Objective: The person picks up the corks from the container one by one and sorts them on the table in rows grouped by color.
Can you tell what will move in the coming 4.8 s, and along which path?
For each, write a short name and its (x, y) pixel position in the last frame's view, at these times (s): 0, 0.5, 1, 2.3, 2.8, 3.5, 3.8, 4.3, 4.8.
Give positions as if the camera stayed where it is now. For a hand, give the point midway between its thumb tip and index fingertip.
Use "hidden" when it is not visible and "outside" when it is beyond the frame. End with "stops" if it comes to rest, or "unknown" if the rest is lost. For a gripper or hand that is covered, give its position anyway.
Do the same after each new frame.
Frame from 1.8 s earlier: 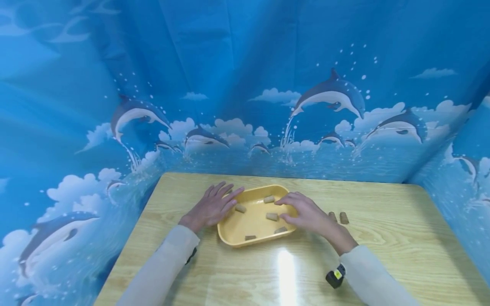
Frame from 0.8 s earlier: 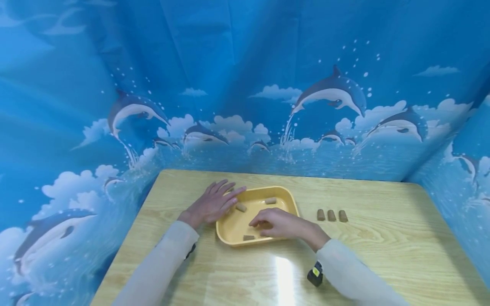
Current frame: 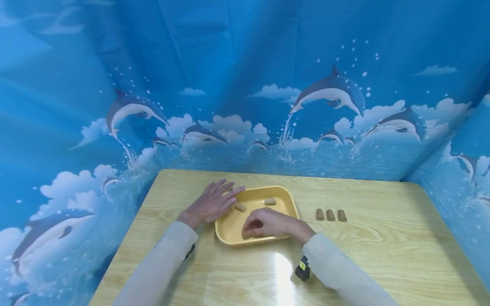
dark brown cork: (247, 236) (247, 229) (249, 226) (287, 208) (325, 212) (351, 211) (354, 212) stops
right hand: (244, 235) (245, 229) (244, 227) (286, 210) (325, 211) (349, 211) (353, 212) stops

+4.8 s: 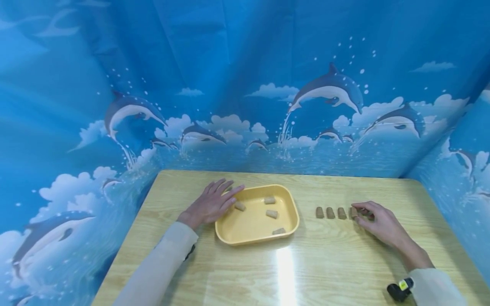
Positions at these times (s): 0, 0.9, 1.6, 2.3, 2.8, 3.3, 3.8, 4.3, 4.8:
right hand: (352, 212) (351, 212) (350, 212) (351, 211) (349, 212) (348, 203) (328, 201) (302, 199) (281, 205)

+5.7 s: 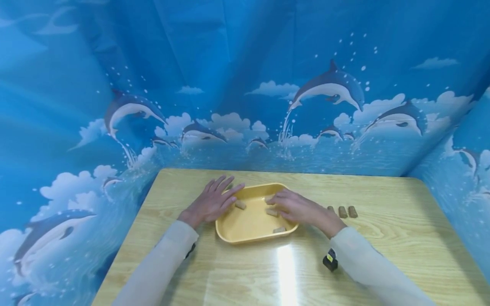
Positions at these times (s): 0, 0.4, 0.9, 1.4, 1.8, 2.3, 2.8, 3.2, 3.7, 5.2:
light tan cork: (273, 212) (273, 212) (272, 213) (271, 214) (270, 210) (286, 204) (304, 207) (318, 215) (323, 223) (323, 227)
right hand: (272, 208) (271, 208) (269, 213) (269, 214) (268, 212) (285, 206) (304, 210) (317, 217) (323, 224) (321, 229)

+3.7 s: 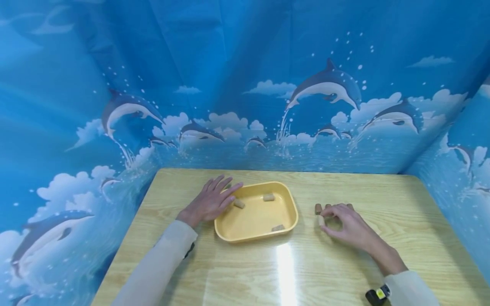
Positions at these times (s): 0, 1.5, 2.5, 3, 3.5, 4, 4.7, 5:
light tan cork: (278, 228) (278, 228) (278, 228) (278, 228) (278, 228) (278, 228) (273, 224) (270, 218)
right hand: (321, 222) (319, 227) (313, 216) (296, 211) (282, 213) (276, 222) (271, 225) (266, 218)

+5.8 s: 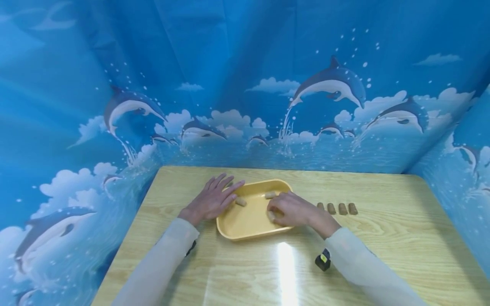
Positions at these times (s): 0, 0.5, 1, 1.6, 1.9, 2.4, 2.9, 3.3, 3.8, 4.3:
light tan cork: (271, 216) (273, 207) (294, 206) (315, 210) (325, 214) (333, 221) (335, 224) stops
right hand: (270, 217) (273, 209) (292, 206) (315, 211) (323, 215) (333, 222) (335, 225) stops

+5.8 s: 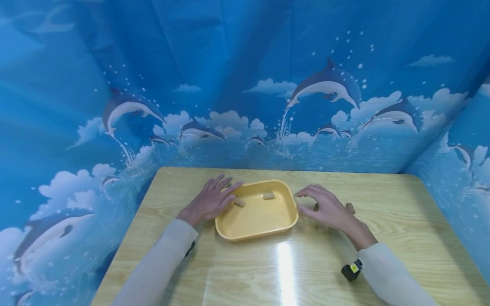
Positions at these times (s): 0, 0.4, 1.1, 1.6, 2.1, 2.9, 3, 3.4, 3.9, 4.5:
light tan cork: (269, 196) (269, 196) (269, 196) (268, 197) (267, 197) (268, 201) (269, 201) (278, 202) (297, 204) (317, 208)
right hand: (296, 203) (281, 199) (267, 198) (267, 200) (267, 199) (266, 201) (267, 201) (276, 203) (295, 205) (315, 209)

